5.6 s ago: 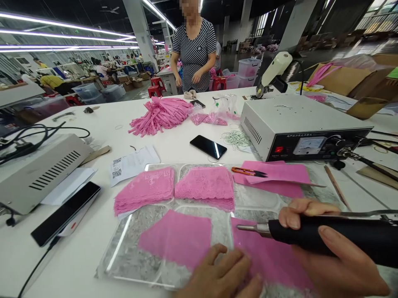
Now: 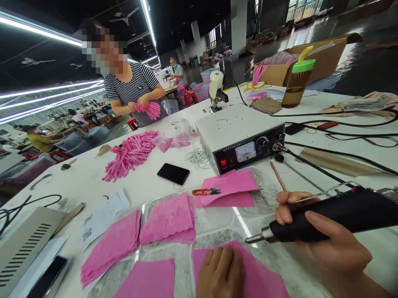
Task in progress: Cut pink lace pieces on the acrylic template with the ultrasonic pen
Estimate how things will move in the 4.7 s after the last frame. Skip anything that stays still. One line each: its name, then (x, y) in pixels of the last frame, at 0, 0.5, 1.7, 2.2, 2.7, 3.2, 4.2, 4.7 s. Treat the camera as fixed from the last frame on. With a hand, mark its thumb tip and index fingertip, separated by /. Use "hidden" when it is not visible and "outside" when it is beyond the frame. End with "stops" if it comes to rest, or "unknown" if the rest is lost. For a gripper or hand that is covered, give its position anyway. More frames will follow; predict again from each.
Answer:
black ultrasonic pen: (336, 217) hidden (305, 223) (302, 224) (306, 225) (320, 231) (355, 239) (363, 258)
left hand: (236, 262)/(239, 252) (236, 261)/(240, 251) (238, 263)/(240, 252) (238, 264)/(241, 251) (238, 264)/(241, 251) (238, 265)/(245, 253) (241, 267)/(247, 253) (258, 285)/(250, 257)

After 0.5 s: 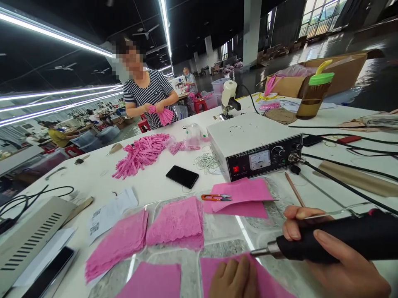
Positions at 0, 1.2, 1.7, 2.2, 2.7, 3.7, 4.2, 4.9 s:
black ultrasonic pen: hidden (334, 240) (331, 240) (336, 241) (355, 249) outside outside outside
layered pink lace piece: (246, 277) (246, 277) (246, 277) (246, 277) (246, 277) (252, 287) (251, 288) (248, 285)
left hand: (250, 274)/(253, 264) (251, 277)/(253, 265) (251, 279)/(254, 265) (252, 278)/(255, 264) (251, 279)/(259, 267) (254, 282)/(260, 268) outside/(265, 272) outside/(270, 282)

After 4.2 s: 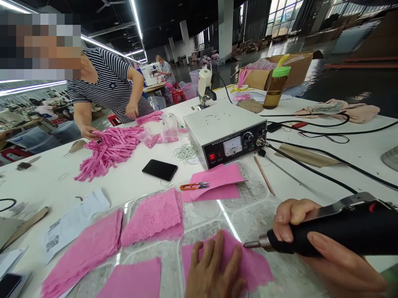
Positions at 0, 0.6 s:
black ultrasonic pen: (336, 231) (380, 243)
left hand: (245, 273)/(238, 247) (248, 278)/(242, 254)
right hand: (309, 227)/(301, 227) (359, 241)/(340, 236)

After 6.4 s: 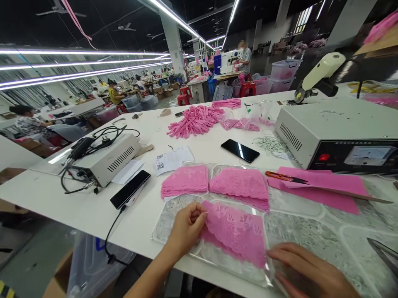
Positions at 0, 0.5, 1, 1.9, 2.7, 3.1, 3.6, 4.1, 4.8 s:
layered pink lace piece: (234, 231) (217, 227) (211, 217) (235, 182) hidden hidden hidden hidden hidden
pink lace piece: hidden hidden hidden hidden (233, 178) (228, 215) (222, 223) stops
pink lace piece: hidden hidden hidden hidden hidden hidden hidden (233, 180) (241, 178)
left hand: (209, 212)/(206, 216) (187, 216)/(190, 218) (184, 211)/(185, 217) (219, 196)/(216, 192) (217, 176)/(219, 180) (197, 212)/(200, 218) (220, 198)/(218, 193) (222, 189)/(219, 186) (244, 186)/(236, 184)
right hand: (271, 269)/(263, 259) (244, 253)/(238, 259) (230, 213)/(236, 226) (242, 195)/(238, 190) (243, 181)/(244, 182) (263, 233)/(246, 233) (231, 191)/(229, 195) (229, 188)/(233, 191) (235, 166)/(237, 166)

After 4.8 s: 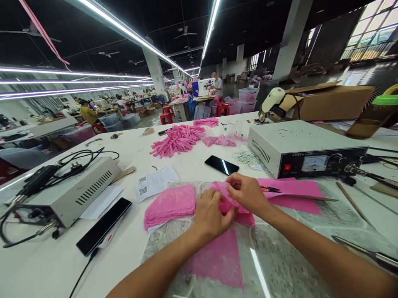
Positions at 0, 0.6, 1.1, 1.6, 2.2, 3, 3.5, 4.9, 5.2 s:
pink lace piece: (227, 195) (294, 245) (294, 266) stops
sheer pink mesh piece: hidden hidden hidden hidden (295, 186) (297, 243) (299, 251) (293, 251) (293, 251)
sheer pink mesh piece: hidden hidden hidden hidden hidden hidden hidden (292, 183) (262, 200)
left hand: (231, 203)/(223, 202) (266, 258)/(268, 259) (268, 198)/(270, 195) (269, 191)/(265, 188) (287, 189)/(284, 183) (266, 236)/(273, 228) (259, 236)/(270, 225) (289, 189)/(290, 180) (262, 191)/(254, 207)
right hand: (220, 184)/(222, 184) (328, 254)/(345, 275) (297, 203)/(284, 191) (279, 195)/(279, 195) (287, 180)/(286, 180) (329, 257)/(341, 280) (336, 275)/(347, 297) (301, 178)/(291, 179) (270, 206)/(274, 212)

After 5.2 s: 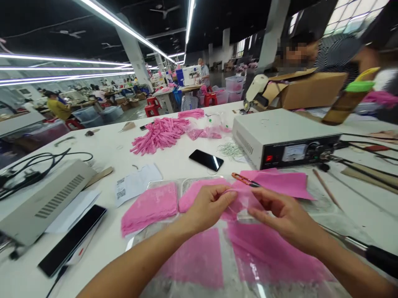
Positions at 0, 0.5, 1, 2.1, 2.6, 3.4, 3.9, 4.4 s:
sheer pink mesh piece: (241, 199) (197, 256) (196, 261) (197, 253) (200, 251) (176, 257) (188, 255) (188, 254)
left hand: (240, 191)/(234, 208) (175, 245)/(174, 260) (203, 242)/(207, 217) (206, 232)/(206, 235) (204, 231)/(202, 234) (173, 279)/(181, 281) (193, 281)/(203, 286) (207, 279)/(210, 288)
right hand: (249, 206)/(254, 210) (212, 248)/(211, 249) (204, 243)/(203, 246) (209, 239)/(219, 246) (210, 242)/(217, 248) (201, 251)/(197, 261) (213, 254)/(205, 262) (212, 248)/(207, 257)

